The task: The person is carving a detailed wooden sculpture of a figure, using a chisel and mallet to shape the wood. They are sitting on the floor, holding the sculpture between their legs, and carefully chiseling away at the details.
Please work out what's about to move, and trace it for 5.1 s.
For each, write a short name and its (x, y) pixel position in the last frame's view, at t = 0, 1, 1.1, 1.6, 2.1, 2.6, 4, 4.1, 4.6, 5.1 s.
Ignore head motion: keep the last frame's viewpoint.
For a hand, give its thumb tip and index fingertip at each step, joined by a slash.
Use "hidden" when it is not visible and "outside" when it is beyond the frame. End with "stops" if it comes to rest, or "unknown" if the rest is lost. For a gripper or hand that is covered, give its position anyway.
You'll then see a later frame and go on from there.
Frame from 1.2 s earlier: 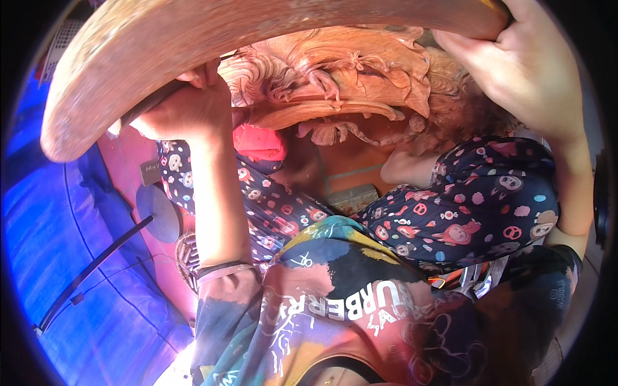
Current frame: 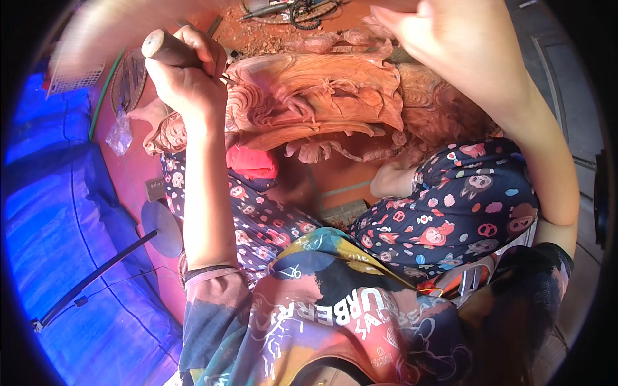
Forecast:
wooden mallet: (164, 12) hidden hidden hidden hidden outside outside hidden hidden hidden
wooden-handled chisel: (183, 55) (292, 38) (291, 45) (228, 49) (233, 62) (232, 59) (248, 62) (248, 59) (226, 64) (225, 65)
left hand: (147, 43)/(189, 60) outside/(308, 19) outside/(300, 20) (189, 19)/(213, 37) (188, 31)/(218, 49) (202, 31)/(208, 49) (207, 21)/(229, 49) (213, 21)/(231, 49) (195, 30)/(216, 62) (183, 29)/(207, 57)
right hand: outside outside outside outside (429, 8)/outside (411, 4)/outside (408, 17)/outside (419, 15)/outside outside outside

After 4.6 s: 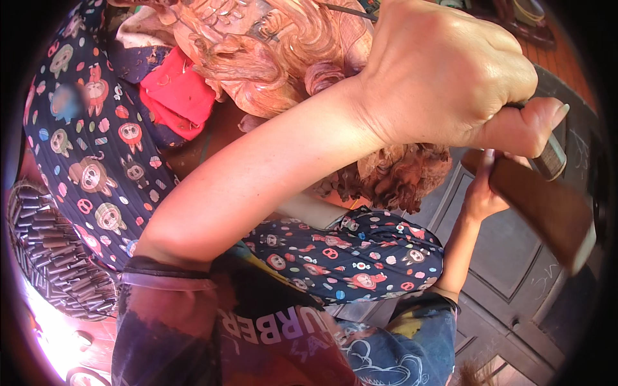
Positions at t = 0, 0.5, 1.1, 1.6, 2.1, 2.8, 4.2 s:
wooden mallet: (539, 203) (542, 182) (542, 200) (573, 200) (559, 204) (544, 198) (557, 207)
wooden-handled chisel: (464, 68) (459, 62) (470, 91) (475, 117) (469, 86) (454, 79) (466, 86)
left hand: (540, 96)/(497, 93) (545, 81)/(504, 82) (533, 91)/(488, 86) (537, 170)/(500, 139) (539, 129)/(500, 107) (528, 118)/(481, 104) (542, 124)/(499, 107)
right hand: (488, 147)/(502, 148) (485, 143)/(495, 146) (493, 154)/(507, 152) (494, 157)/(517, 156) (488, 157)/(511, 145) (489, 156)/(499, 152) (495, 159)/(515, 152)

